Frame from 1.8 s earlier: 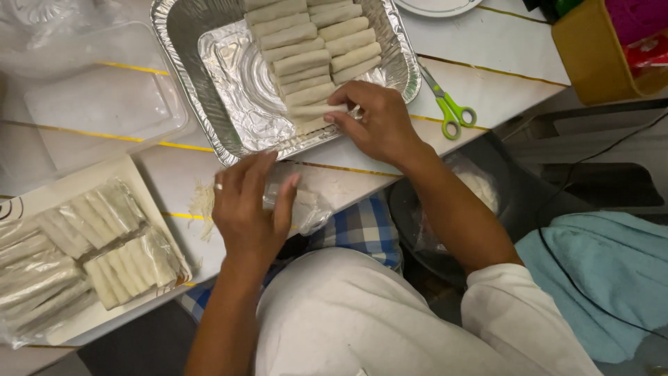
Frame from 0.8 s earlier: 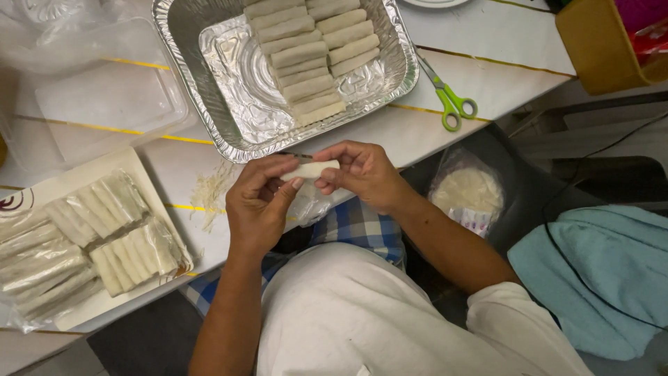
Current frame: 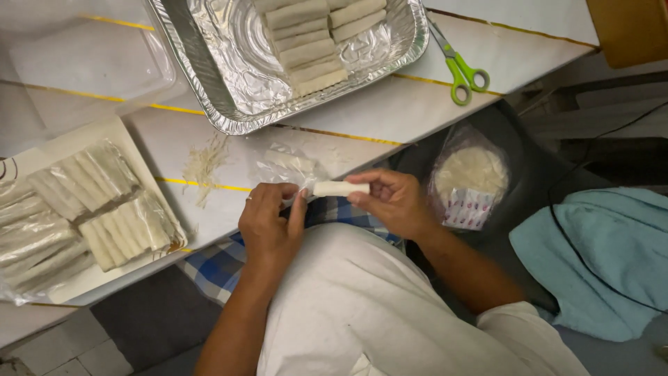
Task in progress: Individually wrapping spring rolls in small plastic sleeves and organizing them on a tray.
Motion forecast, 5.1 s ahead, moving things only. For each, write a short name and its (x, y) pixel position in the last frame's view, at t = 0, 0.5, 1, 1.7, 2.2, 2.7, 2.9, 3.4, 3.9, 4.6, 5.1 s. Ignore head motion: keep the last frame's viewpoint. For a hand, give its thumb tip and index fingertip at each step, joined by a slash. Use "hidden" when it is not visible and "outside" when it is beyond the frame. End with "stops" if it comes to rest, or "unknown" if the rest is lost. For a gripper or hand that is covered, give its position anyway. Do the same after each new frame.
small clear plastic sleeve: (292, 170) (288, 180) (276, 179) (270, 177) (267, 180) (268, 180) (267, 179) (267, 181) (260, 185) (259, 183) (266, 176)
white spring roll: (341, 189) (321, 183) (303, 184) (284, 176) (277, 178) (273, 176) (271, 175) (268, 174) (260, 174) stops
left hand: (305, 191)/(296, 193) (311, 198)/(305, 204) (303, 199)/(300, 202) (293, 201)/(290, 201) (293, 199)/(294, 195) (294, 199)/(296, 197) (293, 199)/(293, 197) (296, 197)/(295, 198) (225, 192)/(216, 178) (233, 190)/(217, 172) (232, 187)/(222, 172)
right hand: (350, 198)/(349, 177) (329, 194)/(331, 177) (322, 198)/(317, 171) (305, 194)/(304, 169) (305, 199)/(299, 173) (309, 183)/(302, 170) (306, 186)/(302, 177) (304, 179)/(303, 180) (299, 175)/(290, 168) (292, 166)/(286, 164) (308, 150)/(307, 149)

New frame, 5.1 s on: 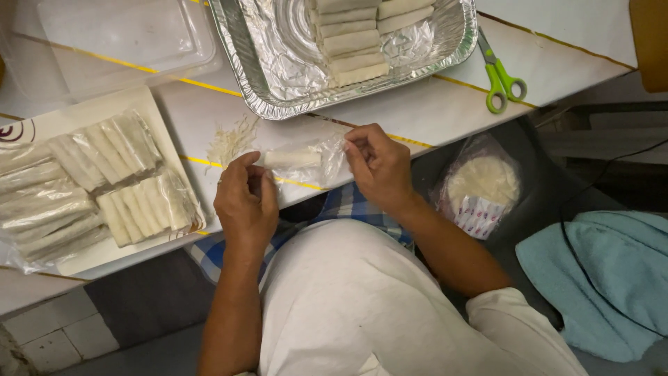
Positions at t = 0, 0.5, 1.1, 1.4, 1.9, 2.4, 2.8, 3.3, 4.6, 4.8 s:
white spring roll: (345, 4) (345, 4) (345, 4) (345, 4) (345, 4) (345, 4) (348, 17) (394, 47) (339, 178) (331, 179)
left hand: (265, 173)/(258, 156) (268, 173)/(258, 150) (272, 175)/(260, 148) (268, 171)/(255, 147) (261, 171)/(252, 152) (266, 168)/(260, 153) (269, 163)/(262, 147) (276, 167)/(260, 153) (330, 193)/(326, 195) (327, 195)/(325, 197)
right hand: (349, 142)/(348, 141) (334, 158)/(324, 142) (335, 155)/(323, 137) (346, 155)/(339, 132) (405, 92)/(411, 71) (371, 16)/outside (368, 24)/outside (406, 67)/(408, 46) (355, 189)/(348, 176) (344, 189)/(340, 177)

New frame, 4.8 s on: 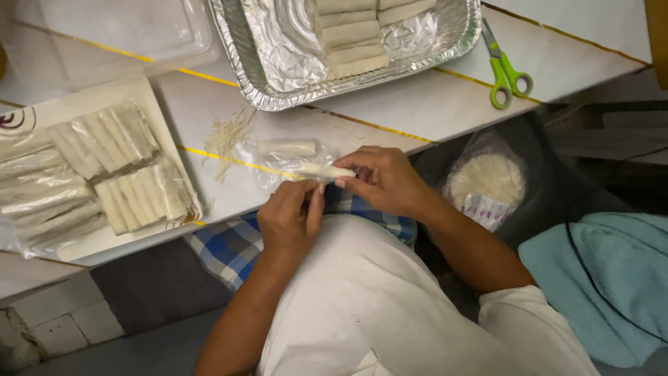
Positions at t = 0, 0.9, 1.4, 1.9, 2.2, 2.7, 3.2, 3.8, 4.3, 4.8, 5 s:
small clear plastic sleeve: (292, 163) (278, 160) (279, 157) (277, 164) (274, 166) (272, 164) (270, 161) (264, 163) (263, 162) (264, 162) (268, 168)
white spring roll: (288, 148) (274, 149) (272, 147) (273, 153) (271, 157) (265, 153) (260, 150) (257, 151) (256, 150) (257, 151) (261, 158)
white spring roll: (327, 170) (292, 163) (288, 164) (284, 170) (279, 174) (264, 169) (259, 167) (254, 166) (252, 166) (251, 167) (255, 171)
left hand: (320, 186)/(319, 187) (316, 188)/(314, 190) (309, 184)/(304, 178) (314, 195)/(314, 195) (315, 197)/(315, 200) (315, 202)/(314, 204) (315, 203)/(294, 183) (295, 195)/(298, 194) (301, 195)/(300, 191) (303, 201)/(303, 199) (315, 203)/(314, 198)
right hand: (339, 181)/(335, 167) (320, 171)/(320, 158) (315, 173)/(314, 158) (314, 177)/(307, 167) (313, 182)/(306, 173) (303, 177)/(313, 179) (290, 176)/(293, 146) (286, 178)/(285, 153) (283, 180)/(286, 159) (277, 176)/(283, 156) (289, 173)/(294, 169)

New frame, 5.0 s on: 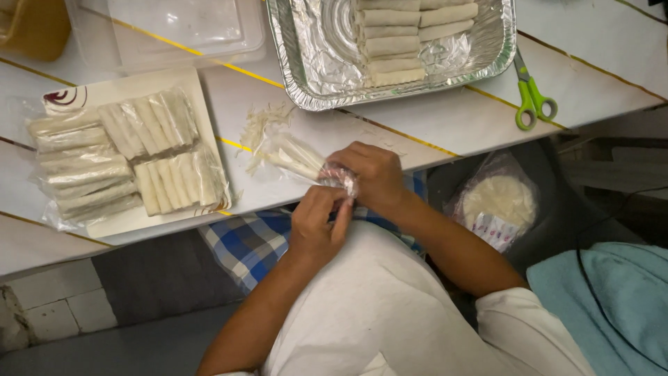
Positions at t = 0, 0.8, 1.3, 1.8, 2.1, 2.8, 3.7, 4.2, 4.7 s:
small clear plastic sleeve: (305, 163) (328, 157) (329, 156) (330, 155) (329, 157) (327, 159) (326, 164) (320, 163) (309, 166)
white spring roll: (300, 153) (314, 149) (315, 147) (316, 146) (315, 148) (314, 149) (313, 152) (312, 151) (305, 154)
white spring roll: (292, 165) (314, 165) (315, 164) (316, 163) (315, 165) (315, 163) (311, 165) (309, 166) (301, 167)
white spring roll: (392, 46) (392, 46) (392, 46) (392, 46) (394, 49) (410, 49) (374, 184) (347, 187) (330, 187)
left hand: (349, 199)/(349, 195) (360, 177)/(359, 175) (361, 178)/(358, 177) (362, 176)/(360, 177) (362, 178)/(359, 178) (358, 182)/(356, 183) (360, 191)/(361, 189) (362, 194)/(363, 195) (346, 197)/(348, 196)
right hand: (326, 169)/(330, 166) (383, 147)/(381, 122) (442, 38)/(457, 10) (427, 50)/(433, 21) (412, 57)/(427, 30) (422, 57)/(435, 47) (389, 191)/(393, 180) (365, 194)/(366, 181) (352, 198)/(350, 182)

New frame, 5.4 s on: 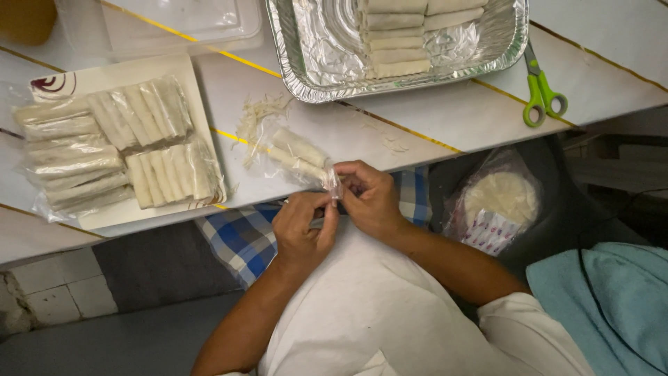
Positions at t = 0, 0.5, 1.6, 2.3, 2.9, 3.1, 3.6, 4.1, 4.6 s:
small clear plastic sleeve: (295, 158) (298, 161) (301, 161) (305, 160) (311, 165) (309, 166) (310, 167) (301, 168) (291, 171)
white spring roll: (300, 147) (299, 150) (300, 148) (303, 149) (306, 150) (303, 150) (302, 149) (294, 152) (286, 153)
white spring roll: (287, 159) (289, 160) (291, 158) (295, 158) (302, 157) (299, 158) (299, 158) (289, 161) (281, 163)
white spring roll: (312, 172) (305, 171) (303, 165) (303, 164) (311, 162) (307, 162) (303, 164) (296, 167) (286, 168)
left hand: (331, 200)/(334, 197) (336, 203)/(340, 202) (275, 175)/(276, 174) (263, 170)/(263, 164) (282, 178)/(283, 180) (283, 180)/(281, 182) (274, 170)/(273, 171) (264, 174)/(264, 175) (269, 180)/(252, 171)
right hand: (330, 181)/(329, 170) (315, 199)/(328, 154) (318, 172)/(324, 165) (325, 172)/(329, 163) (315, 169)/(333, 157) (312, 167)/(330, 155) (324, 168)/(327, 164) (318, 174)/(315, 170) (300, 181)/(308, 175)

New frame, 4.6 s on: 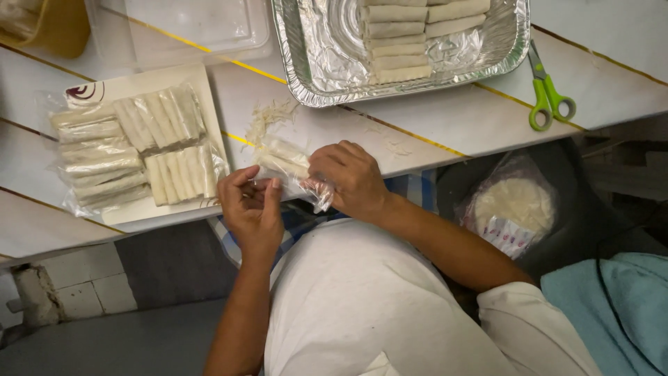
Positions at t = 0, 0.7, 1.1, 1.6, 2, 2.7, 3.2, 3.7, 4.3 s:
small clear plastic sleeve: (292, 170) (314, 161) (319, 157) (320, 158) (318, 153) (319, 157) (328, 154) (334, 159) (344, 155)
white spring roll: (288, 153) (304, 153) (308, 151) (308, 152) (304, 152) (306, 157) (316, 155) stops
white spring roll: (283, 162) (303, 160) (305, 158) (305, 159) (305, 159) (309, 164) (318, 162) stops
white spring roll: (288, 167) (306, 166) (308, 164) (309, 164) (309, 165) (315, 169) (322, 166) stops
left hand: (272, 178)/(256, 170) (282, 179)/(276, 162) (298, 170)/(291, 157) (291, 161)/(286, 157) (294, 174)/(280, 158) (275, 163)/(277, 152) (302, 173)/(291, 164) (305, 172)/(297, 170) (303, 173)/(296, 173)
right hand: (300, 179)/(308, 174) (327, 148)/(335, 148) (346, 142)/(353, 130) (343, 177)/(351, 171) (341, 153)/(340, 156) (354, 134)/(351, 147) (362, 148)/(352, 138) (363, 164)/(357, 135) (394, 159)/(395, 139)

